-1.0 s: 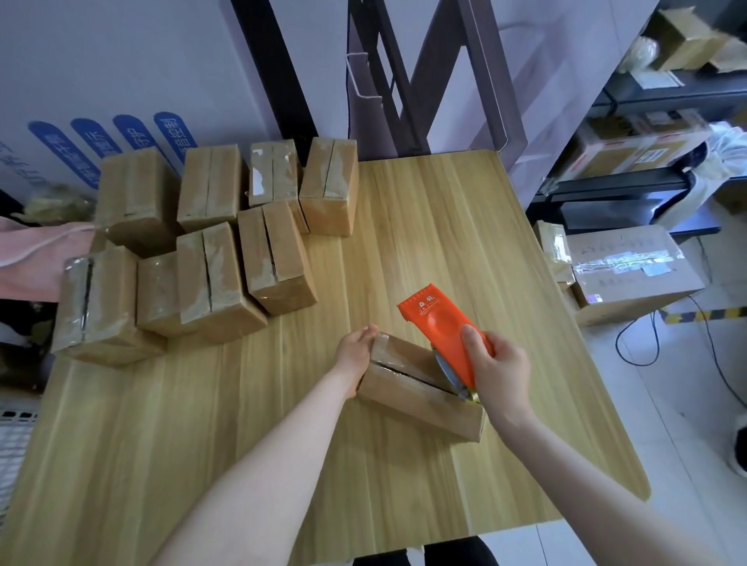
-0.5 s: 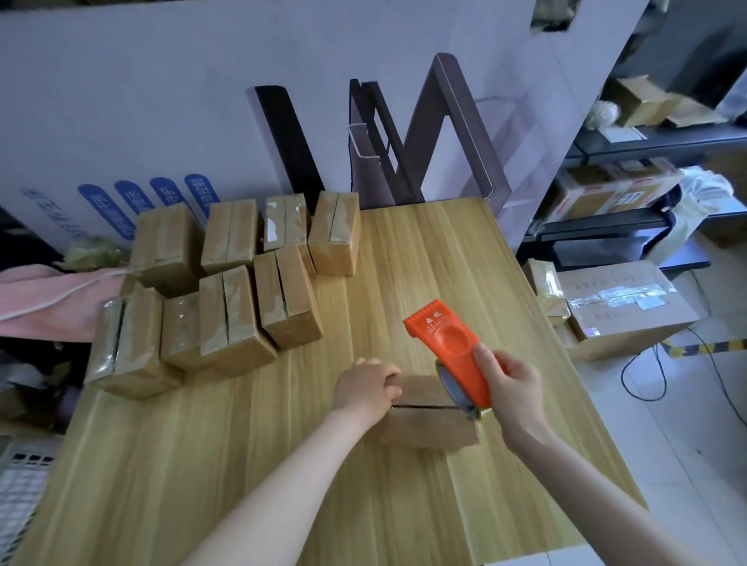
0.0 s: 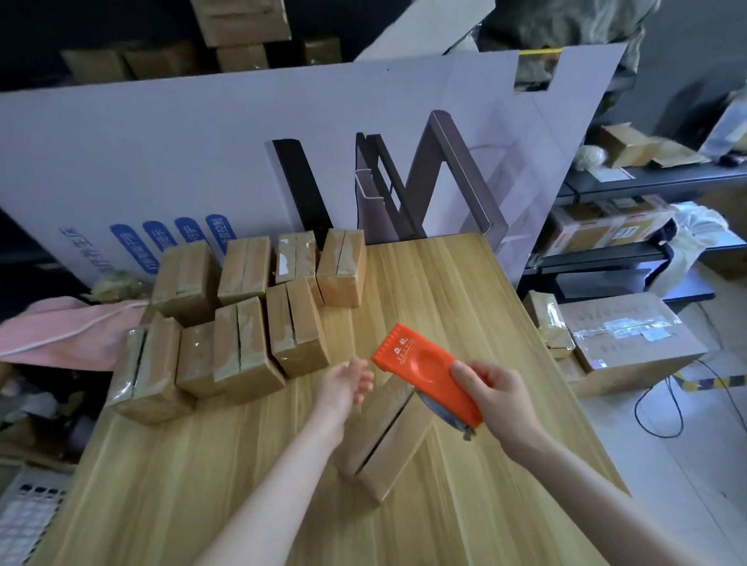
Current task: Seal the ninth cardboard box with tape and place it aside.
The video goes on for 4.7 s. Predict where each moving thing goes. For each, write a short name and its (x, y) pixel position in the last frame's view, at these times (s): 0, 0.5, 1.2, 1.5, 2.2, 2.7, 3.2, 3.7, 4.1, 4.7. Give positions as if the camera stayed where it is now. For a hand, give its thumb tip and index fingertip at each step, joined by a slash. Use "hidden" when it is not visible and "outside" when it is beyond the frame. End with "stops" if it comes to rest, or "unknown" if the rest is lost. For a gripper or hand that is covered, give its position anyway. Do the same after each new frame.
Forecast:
small brown cardboard box: (386, 438) (386, 438) (386, 438) (386, 438) (391, 434) (411, 450) (438, 429) (440, 430) (440, 432) (432, 446)
orange tape dispenser: (430, 376) (428, 381) (456, 369) (525, 418) (472, 418) (446, 392) (459, 367) (463, 385) (461, 386) (447, 381)
left hand: (358, 358)/(369, 368) (379, 344)/(382, 360) (372, 328)/(381, 324) (375, 333)/(374, 339) (385, 367)/(373, 369) (391, 388)/(389, 386) (383, 406)/(389, 429) (401, 370)/(391, 370) (398, 379)/(409, 386) (375, 409)/(395, 423)
right hand: (452, 363)/(450, 389) (451, 371)/(453, 390) (478, 361)/(480, 380) (544, 412)/(550, 430) (479, 405)/(496, 421) (452, 376)/(464, 391) (468, 355)/(481, 375) (480, 372)/(486, 403) (479, 373)/(487, 404) (467, 368)/(468, 396)

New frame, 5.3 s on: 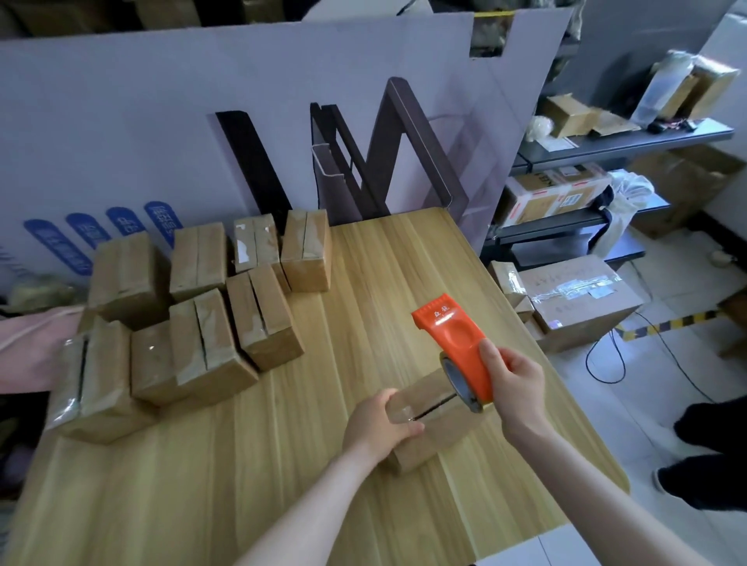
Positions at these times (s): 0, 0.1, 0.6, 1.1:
small brown cardboard box: (430, 420) (414, 401) (369, 333) (313, 286)
orange tape dispenser: (458, 349) (460, 347) (436, 293) (404, 279)
left hand: (425, 425)/(404, 396) (412, 404)/(391, 387) (396, 360)/(379, 332) (341, 298)/(312, 281)
right hand: (485, 340)/(480, 369) (487, 339)/(485, 370) (457, 280)/(452, 303) (420, 269)/(418, 284)

